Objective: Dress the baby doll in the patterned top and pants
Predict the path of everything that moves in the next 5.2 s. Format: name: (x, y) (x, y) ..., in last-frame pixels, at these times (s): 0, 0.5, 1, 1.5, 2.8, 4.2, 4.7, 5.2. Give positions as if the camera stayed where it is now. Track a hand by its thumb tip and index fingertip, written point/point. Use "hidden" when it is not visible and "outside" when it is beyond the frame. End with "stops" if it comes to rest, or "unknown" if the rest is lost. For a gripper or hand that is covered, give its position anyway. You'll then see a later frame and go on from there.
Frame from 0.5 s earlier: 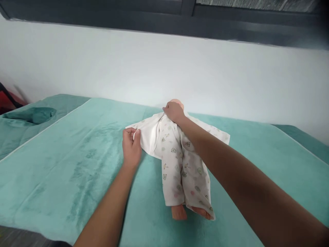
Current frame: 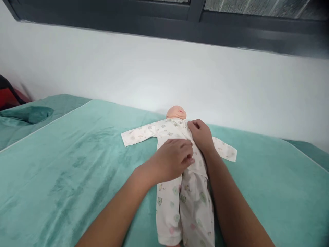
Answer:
white patterned baby top: (178, 136) (177, 143) (180, 140) (180, 140) (179, 141) (180, 143) stops
left hand: (195, 158)/(190, 163) (175, 118)/(179, 121) (179, 116)/(181, 118) (179, 117)/(181, 119) (177, 120)/(181, 115) (178, 129)/(181, 129) (178, 126)/(181, 130) (182, 126)/(181, 128)
right hand: (190, 122)/(191, 126) (183, 124)/(185, 128) (184, 119)/(183, 120) (185, 119)/(183, 119) (179, 123)/(183, 119) (184, 134)/(185, 133) (180, 131)/(183, 133) (186, 131)/(185, 132)

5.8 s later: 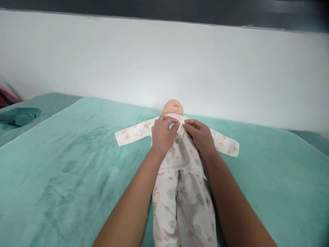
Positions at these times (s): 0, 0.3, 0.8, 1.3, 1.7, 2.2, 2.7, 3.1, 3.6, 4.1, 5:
white patterned baby top: (179, 141) (180, 141) (180, 142) (178, 138) (178, 135) (180, 142) (180, 143) (180, 143) (179, 136) (179, 137) (179, 147)
left hand: (177, 124)/(179, 125) (177, 123)/(180, 126) (176, 125)/(178, 128) (177, 142)/(180, 143) (179, 139)/(180, 142) (183, 136)/(182, 141) (184, 139)/(183, 140) (185, 139)/(182, 143) (183, 144)/(181, 142) (180, 144)/(178, 137) (156, 179)/(167, 172)
right hand: (184, 127)/(183, 125) (182, 127)/(179, 124) (184, 128)/(181, 122) (184, 144)/(184, 142) (179, 143)/(182, 145) (190, 139)/(190, 141) (187, 142)/(186, 139) (185, 145)/(184, 138) (181, 151)/(180, 141) (181, 147)/(183, 139) (197, 177)/(189, 167)

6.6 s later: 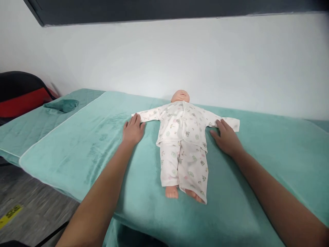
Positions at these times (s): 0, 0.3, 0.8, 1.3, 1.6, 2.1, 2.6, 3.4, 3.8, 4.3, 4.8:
white patterned baby pants: (184, 166) (184, 166) (182, 160) (178, 162) (177, 164) (178, 165) (180, 161) (180, 166) stops
left hand: (144, 124)/(140, 116) (151, 149)/(152, 140) (170, 191)/(172, 173) (155, 191)/(158, 178) (152, 190)/(157, 181) (151, 195)/(157, 194) (191, 197)/(190, 186) (179, 205)/(188, 204) (169, 198)/(172, 190) (165, 195)/(168, 188) (159, 197)/(166, 199)
right hand: (213, 130)/(216, 121) (211, 154)/(209, 146) (179, 191)/(174, 184) (167, 193)/(163, 196) (163, 197)/(160, 199) (192, 198)/(201, 186) (197, 202)/(200, 206) (202, 205)/(206, 214) (196, 214)/(203, 204) (175, 195)/(175, 192) (178, 201)/(174, 200)

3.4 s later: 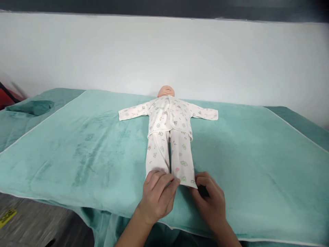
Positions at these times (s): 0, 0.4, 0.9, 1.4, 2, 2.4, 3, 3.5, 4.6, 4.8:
left hand: (172, 185)/(180, 182) (163, 183)/(164, 174) (159, 181)/(161, 174) (153, 183)/(160, 183) (155, 184)/(158, 183) (157, 180)/(163, 175) (156, 167)/(158, 162) (159, 131)/(161, 130) (150, 135)/(155, 136) (149, 135)/(155, 136)
right hand: (191, 184)/(196, 189) (187, 191)/(192, 181) (168, 179)/(167, 176) (171, 184)/(167, 183) (181, 181)/(173, 174) (193, 176)/(185, 173) (191, 153)/(190, 152) (170, 129)/(171, 120) (179, 124)/(175, 120) (174, 126)/(171, 123)

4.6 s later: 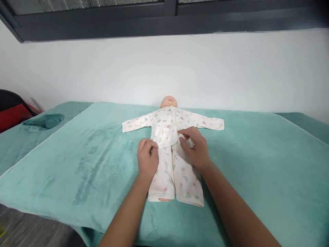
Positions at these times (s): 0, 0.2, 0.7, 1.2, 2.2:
left hand: (153, 149)/(158, 150) (152, 149)/(158, 151) (153, 142)/(156, 148) (151, 135)/(154, 123) (130, 133)/(129, 125)
right hand: (182, 138)/(178, 135) (177, 140)/(174, 137) (185, 133)/(185, 138) (188, 130)/(186, 125) (219, 122)/(220, 122)

